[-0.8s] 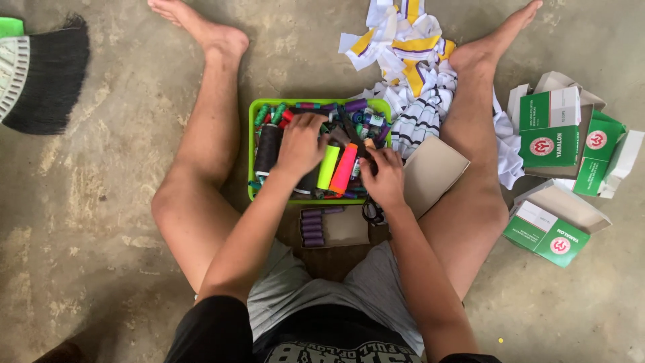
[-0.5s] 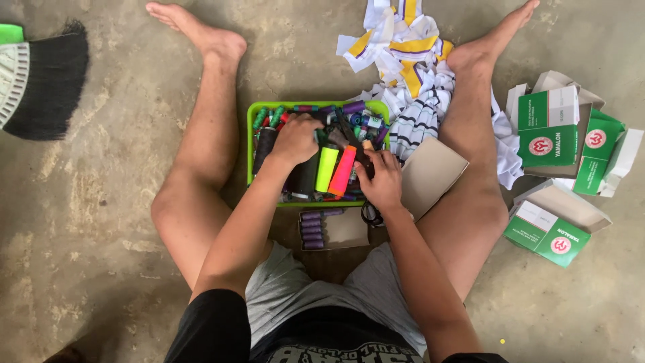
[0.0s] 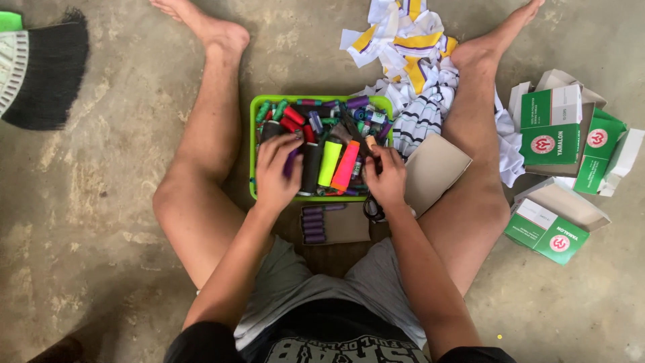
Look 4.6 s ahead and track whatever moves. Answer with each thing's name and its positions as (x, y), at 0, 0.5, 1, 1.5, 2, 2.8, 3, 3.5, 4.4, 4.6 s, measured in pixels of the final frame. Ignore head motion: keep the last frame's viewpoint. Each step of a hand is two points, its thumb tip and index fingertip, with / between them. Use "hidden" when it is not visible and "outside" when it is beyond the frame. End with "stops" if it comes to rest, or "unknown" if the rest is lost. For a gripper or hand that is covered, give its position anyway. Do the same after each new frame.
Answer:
large black scissors with red-trimmed handle: (364, 156) (372, 175) (376, 172) (427, 99) (414, 82) (417, 87) stops
left hand: (296, 154)/(300, 140) (263, 174)/(252, 153) (265, 180)/(253, 157) (269, 180)/(256, 155) (264, 172)/(253, 150) (262, 181)/(254, 158) (261, 185)/(252, 161) (263, 184)/(252, 161) (251, 184)/(251, 170) (248, 178)/(255, 169)
right hand: (369, 157)/(370, 149) (372, 204)/(394, 185) (378, 208)/(399, 192) (414, 139)/(438, 128) (407, 105)/(431, 94) (376, 207)/(385, 191) (369, 216)/(377, 195) (370, 210)/(375, 198) (373, 214)/(375, 210) (372, 214)/(373, 210)

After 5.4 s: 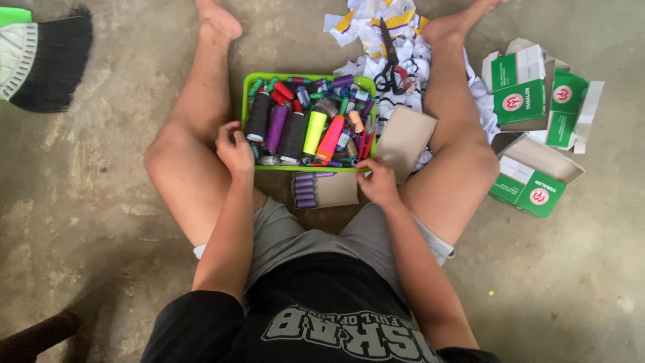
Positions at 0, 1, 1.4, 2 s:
left hand: (236, 130)/(238, 121) (362, 106)/(370, 88) (367, 96)/(363, 80) (357, 99)/(355, 85)
right hand: (358, 172)/(358, 166) (367, 159)/(365, 155) stops

